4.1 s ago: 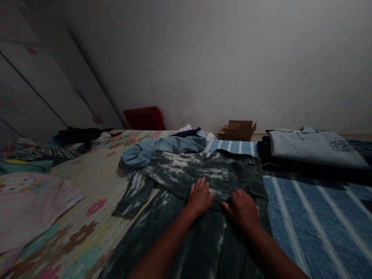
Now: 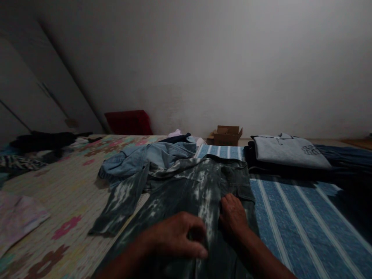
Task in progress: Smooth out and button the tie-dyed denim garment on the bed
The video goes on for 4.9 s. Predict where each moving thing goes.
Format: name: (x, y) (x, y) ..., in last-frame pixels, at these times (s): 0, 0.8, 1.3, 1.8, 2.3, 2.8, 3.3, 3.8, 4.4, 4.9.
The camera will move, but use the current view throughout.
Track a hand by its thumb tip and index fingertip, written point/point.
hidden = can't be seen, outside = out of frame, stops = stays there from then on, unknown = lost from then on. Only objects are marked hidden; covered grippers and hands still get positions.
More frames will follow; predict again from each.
tie-dyed dark green denim jacket: (183, 208) (185, 203) (186, 199) (185, 199) (186, 203) (187, 203) (187, 203) (187, 204) (186, 208) (186, 220)
left hand: (203, 257)/(204, 247) (219, 178)/(217, 173) (213, 171)/(212, 171) (210, 169)/(210, 170) (210, 170)/(211, 172) (210, 162)/(210, 165) (205, 168)/(205, 169) (207, 172)/(205, 174) (209, 171)/(204, 170) (218, 217)/(223, 215)
right hand: (222, 209)/(221, 208) (220, 208)/(219, 206) (219, 207)/(219, 204) (219, 206)/(220, 205) (242, 172)/(240, 174) (247, 169)/(242, 165) (247, 166)/(245, 165) (245, 166)/(246, 164) (241, 180)/(242, 179) (237, 212)/(239, 208)

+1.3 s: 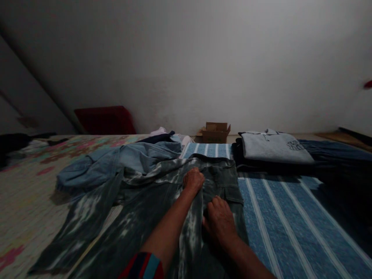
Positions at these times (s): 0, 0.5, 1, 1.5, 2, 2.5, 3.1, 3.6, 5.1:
tie-dyed dark green denim jacket: (167, 211) (167, 210) (169, 215) (171, 215) (170, 213) (171, 215) (169, 221) (167, 235) (166, 238)
left hand: (199, 174)/(199, 174) (197, 171)/(197, 173) (197, 173)/(198, 175) (195, 165)/(196, 167) (191, 171)/(191, 172) (193, 175)/(192, 177) (195, 175)/(190, 174) (204, 229)/(210, 224) (204, 225)/(207, 227)
right hand: (206, 215)/(206, 211) (206, 213)/(207, 212) (230, 174)/(228, 175) (235, 168)/(230, 165) (235, 166)/(233, 165) (233, 166)/(234, 163) (229, 182)/(230, 181) (225, 220)/(227, 215) outside

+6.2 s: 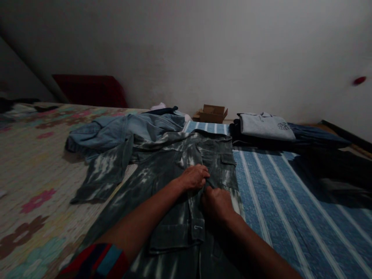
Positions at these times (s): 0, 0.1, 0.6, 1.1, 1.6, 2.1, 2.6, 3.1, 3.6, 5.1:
left hand: (203, 180)/(207, 182) (208, 180)/(207, 182) (209, 185)/(209, 177) (207, 186)/(209, 177) (209, 181)/(209, 176) (206, 182)/(210, 175) (205, 182)/(210, 176) (205, 182)/(210, 175) (208, 181)/(212, 175) (205, 179)/(211, 174)
right hand: (207, 194)/(208, 196) (207, 194)/(207, 196) (208, 203)/(204, 204) (210, 204)/(206, 190) (209, 208)/(206, 196) (210, 207)/(208, 207) (209, 209)/(209, 197) (205, 218)/(207, 201) (223, 274)/(213, 247) outside

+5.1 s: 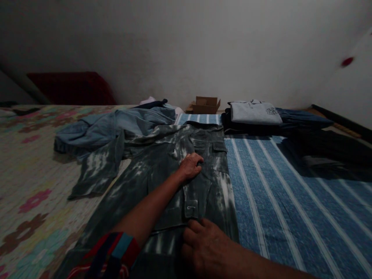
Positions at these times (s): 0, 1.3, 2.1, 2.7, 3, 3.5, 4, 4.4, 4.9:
left hand: (198, 167)/(203, 163) (198, 169)/(201, 162) (224, 143)/(219, 140) (225, 140)/(219, 136) (222, 138)/(215, 135) (222, 138)/(214, 136) (218, 152)/(216, 151) (222, 169)/(216, 162) (211, 169)/(214, 161)
right hand: (181, 268)/(188, 258) (196, 201)/(204, 177) (195, 200)/(200, 177) (194, 199)/(199, 179) (194, 201)/(200, 179) (196, 200)/(201, 178) (197, 202)/(201, 178) stops

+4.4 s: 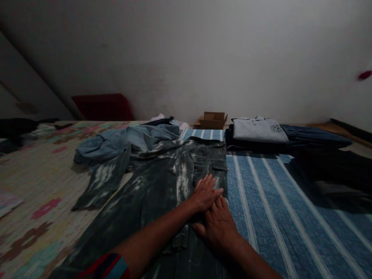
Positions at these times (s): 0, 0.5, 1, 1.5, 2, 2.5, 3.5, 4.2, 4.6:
left hand: (222, 190)/(217, 180) (211, 188)/(216, 179) (193, 176)/(198, 173) (195, 200)/(202, 194) (194, 200)/(200, 197) (194, 199)/(200, 196) (195, 198)/(203, 193) (194, 202)/(200, 186) (194, 203)/(201, 186)
right hand: (193, 226)/(198, 195) (192, 228)/(199, 197) (198, 226)/(202, 204) (196, 210)/(201, 191) (193, 210)/(199, 188) (194, 212)/(199, 192) (193, 211)/(200, 191) (195, 215)/(200, 194) (194, 215)/(199, 195)

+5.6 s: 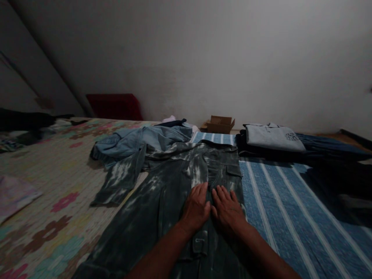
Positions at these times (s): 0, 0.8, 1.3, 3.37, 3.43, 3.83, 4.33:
tie-dyed dark green denim jacket: (183, 197) (180, 191) (178, 184) (180, 191) stops
left hand: (206, 203)/(209, 184) (188, 171)/(189, 178) (188, 153)/(187, 159) (180, 187)/(185, 191) (180, 187)/(184, 191) (179, 189)/(184, 192) (177, 192)/(180, 196)
right hand: (211, 206)/(212, 190) (206, 180)/(208, 172) (201, 166)/(204, 160) unknown

